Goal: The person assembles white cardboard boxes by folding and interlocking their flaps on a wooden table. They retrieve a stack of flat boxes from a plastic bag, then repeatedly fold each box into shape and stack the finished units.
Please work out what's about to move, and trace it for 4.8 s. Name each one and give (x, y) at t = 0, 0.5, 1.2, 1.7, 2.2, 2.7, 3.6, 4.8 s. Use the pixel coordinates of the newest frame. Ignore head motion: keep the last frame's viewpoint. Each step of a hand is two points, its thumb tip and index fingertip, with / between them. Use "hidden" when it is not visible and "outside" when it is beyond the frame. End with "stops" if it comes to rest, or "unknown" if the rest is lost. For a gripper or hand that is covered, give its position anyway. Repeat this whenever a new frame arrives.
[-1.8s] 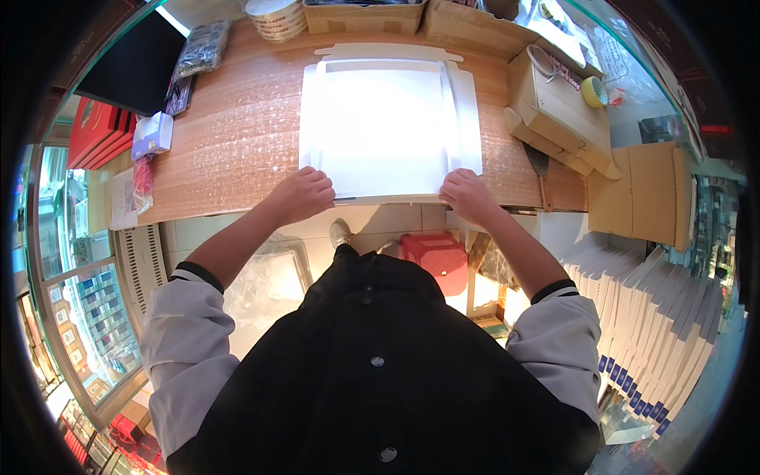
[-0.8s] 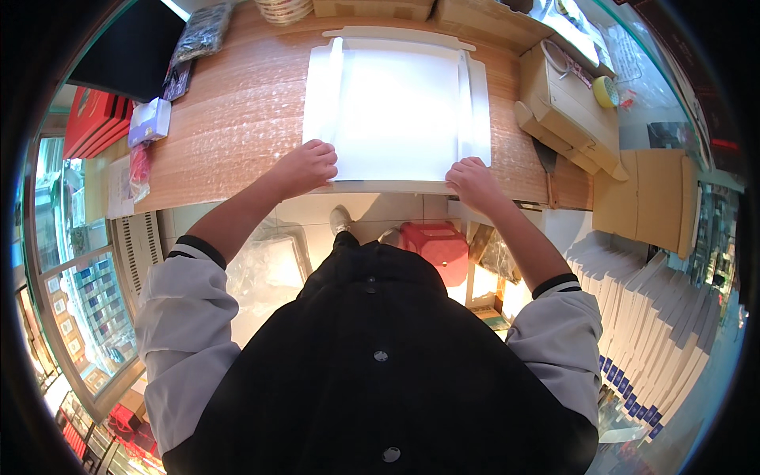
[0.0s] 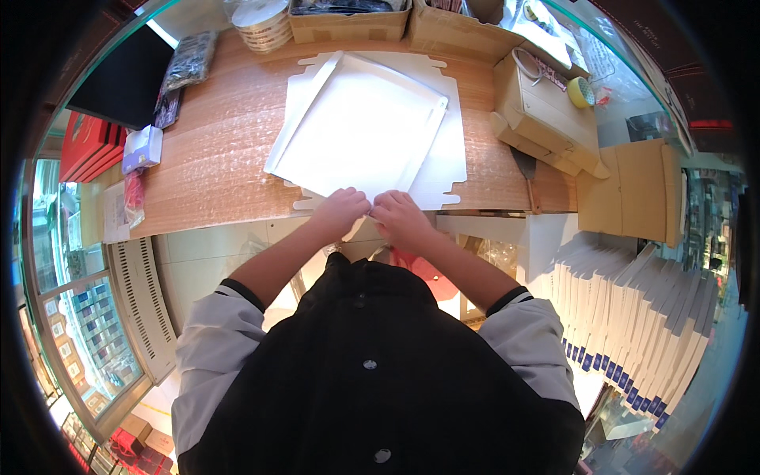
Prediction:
white cardboard box lid with blue print: (360, 128) (375, 150) (362, 145) (361, 148) (362, 148) (364, 143) (361, 147) (374, 143)
left hand: (361, 216)/(362, 212) (338, 227)/(341, 226) (306, 199)/(300, 204) (298, 198)/(293, 195) (292, 212)/(296, 205) (286, 202)/(291, 198) (295, 216)/(298, 213) (355, 224)/(349, 219)
right hand: (377, 226)/(376, 215) (382, 240)/(375, 224) (429, 177)/(438, 170) (431, 194)/(433, 190) (443, 199)/(439, 192) (456, 187)/(449, 184) (435, 210)/(430, 206) (392, 215)/(394, 209)

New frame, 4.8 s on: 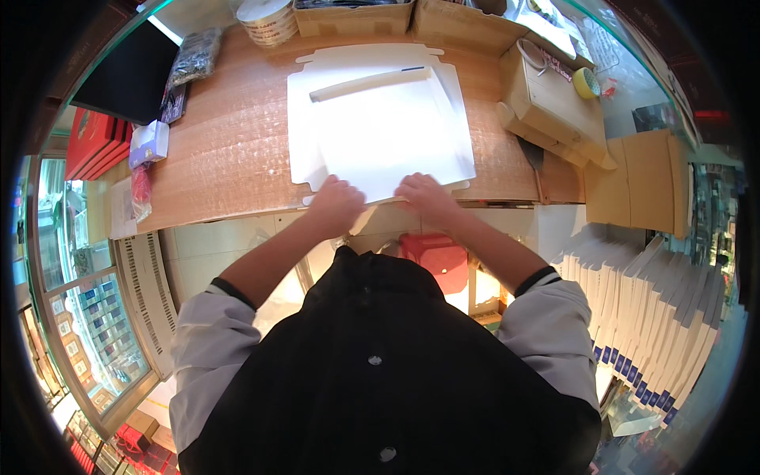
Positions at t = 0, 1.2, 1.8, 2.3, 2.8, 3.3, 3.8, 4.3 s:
white cardboard box lid with blue print: (382, 133) (375, 131) (339, 129) (350, 128) (340, 128) (345, 135) stops
clear plastic bag: (276, 283) (276, 283) (276, 283) (276, 283) (276, 283) (276, 283) (284, 283) (308, 279)
stack of white cardboard box bases: (279, 281) (279, 281) (279, 281) (279, 281) (279, 281) (279, 281) (279, 281) (301, 291)
left hand: (364, 214)/(357, 209) (317, 195)/(315, 190) (344, 200)/(353, 199) (355, 188)/(361, 188) (356, 245)/(355, 235) (287, 333)/(281, 328) (270, 311)/(272, 309) (314, 323)/(315, 316)
right hand: (401, 205)/(402, 199) (424, 200)/(419, 197) (388, 211)/(383, 200) (393, 208)/(389, 198) (391, 198)/(382, 184) (355, 303)/(353, 300) (262, 306)/(258, 307) (276, 268)/(277, 259)

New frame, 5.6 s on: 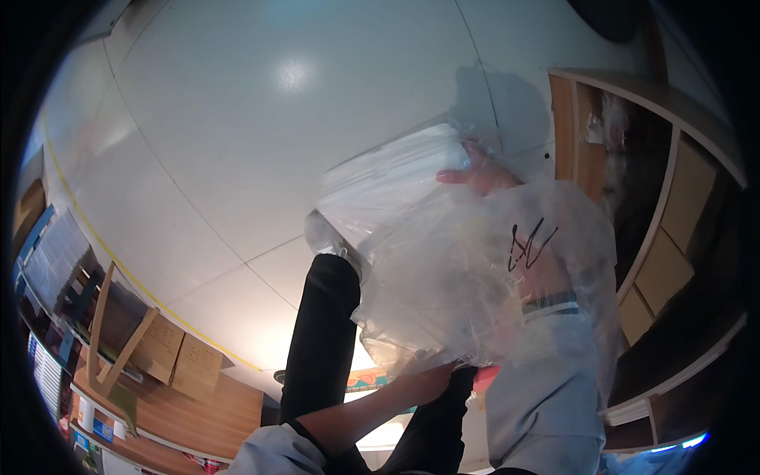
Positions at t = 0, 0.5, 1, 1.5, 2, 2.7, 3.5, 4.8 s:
clear plastic bag: (463, 261) (473, 360) (500, 420) outside hidden hidden (634, 327) outside
stack of white cardboard box bases: (398, 190) (388, 329) (417, 465) hidden hidden hidden hidden hidden
left hand: (448, 383)/(449, 378) (435, 298)/(419, 244) (510, 394)/(491, 379) unknown
right hand: (436, 181)/(447, 141) (426, 322)/(450, 255) (451, 429)/(503, 383) unknown

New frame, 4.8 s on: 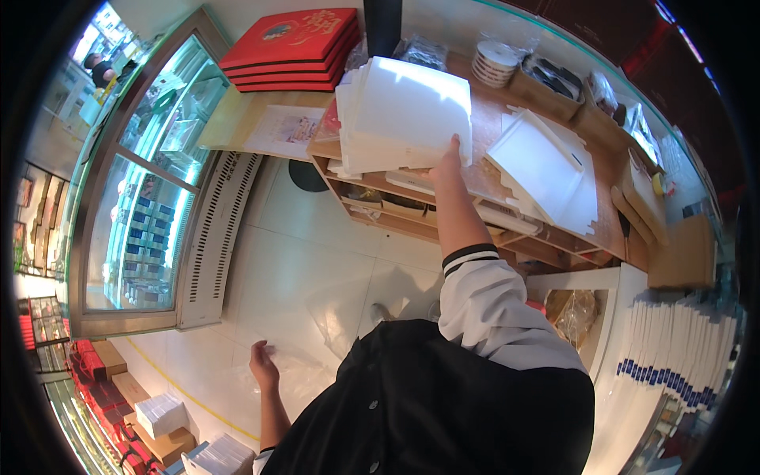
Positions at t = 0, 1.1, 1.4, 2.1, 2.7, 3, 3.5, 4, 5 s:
clear plastic bag: (327, 350) (477, 329) (501, 339) (496, 354) (444, 311) (453, 342) (511, 389) hidden hidden
stack of white cardboard box bases: (406, 116) (444, 123) stops
white plastic bin: hidden (532, 438) (532, 438) (532, 438) (532, 438) (519, 444) (451, 460) (454, 469) (531, 449)
left hand: (262, 349)/(265, 343) (499, 360)/(518, 302) (519, 331)/(518, 325) (535, 358)/(523, 358) (460, 330)/(472, 320) (472, 358)/(482, 349) (526, 404)/(536, 391) (541, 430)/(545, 425) (414, 338)/(410, 336)
right hand: (451, 134)/(435, 145) (526, 331)/(528, 312) (571, 361)/(573, 349) (521, 374)/(526, 368) (522, 437)/(509, 433) (506, 435)/(505, 431) (403, 464)/(400, 457) (410, 466)/(409, 457) (501, 441)/(500, 436)

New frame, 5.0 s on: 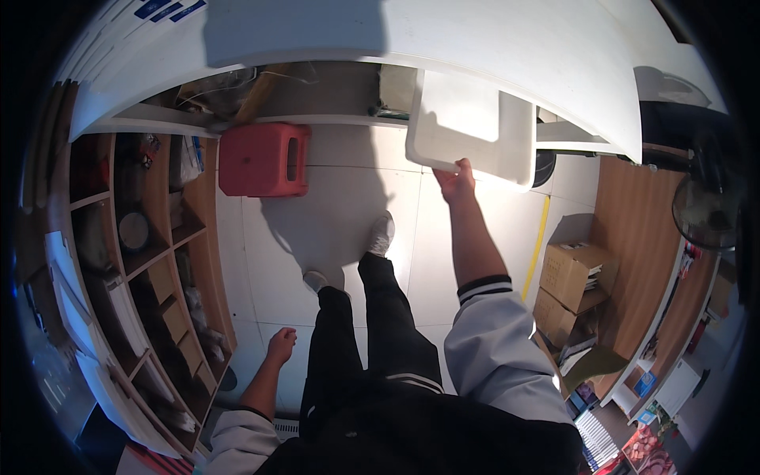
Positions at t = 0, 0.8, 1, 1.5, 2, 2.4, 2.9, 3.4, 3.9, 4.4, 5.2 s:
white cardboard box lid with blue print: (75, 318) (75, 318) (75, 318) (75, 318) (78, 305) (78, 308) (48, 333) (60, 306) (74, 281) (82, 287) hidden
white cardboard box base: hidden hidden hidden (104, 401) (103, 402) (90, 434) (65, 412) (63, 289) (67, 282) (73, 286) hidden
white plastic bin: (473, 125) (402, 119) stops
left hand: (293, 334)/(295, 332) (313, 367)/(316, 366) (258, 356)/(261, 352) (134, 407)/(121, 410) (140, 417)/(123, 416) (111, 456)/(101, 453) unknown
right hand: (459, 159)/(452, 156) (383, 271)/(383, 269) (300, 290)/(303, 287) (107, 345)/(100, 335) (101, 293)/(93, 288) (99, 293)/(89, 290) (51, 328)/(47, 321) (66, 222)/(70, 213) (75, 232)/(85, 223) (83, 248)/(89, 233) unknown

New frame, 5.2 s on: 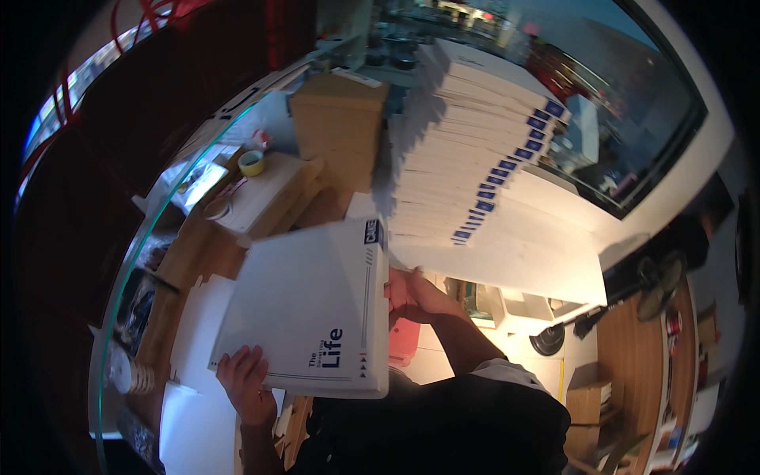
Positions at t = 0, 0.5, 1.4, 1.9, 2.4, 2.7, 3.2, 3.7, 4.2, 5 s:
white cardboard box lid with blue print: (311, 309) (517, 46) hidden hidden hidden hidden hidden hidden hidden hidden
stack of white cardboard box bases: (196, 437) (196, 437) (196, 437) outside outside outside outside outside stops
flat white cardboard box blank: (202, 332) (202, 332) (202, 332) (202, 332) (202, 332) (202, 332) (202, 332) (202, 332) (234, 345) (233, 352)
left hand: (261, 372)/(262, 360) (275, 373)/(273, 361) (242, 452)/(250, 447) (234, 469)/(240, 460) outside outside outside outside (288, 411)/(268, 404) (268, 412)/(262, 407)
right hand: (412, 269)/(362, 280) (559, 100)/(546, 90) (280, 371)/(279, 367) (209, 415)/(208, 406) (204, 450)/(197, 434) (199, 450)/(192, 427) (197, 438)/(198, 426) (192, 435)/(193, 416) (298, 358)/(269, 346) (290, 367)/(283, 360)

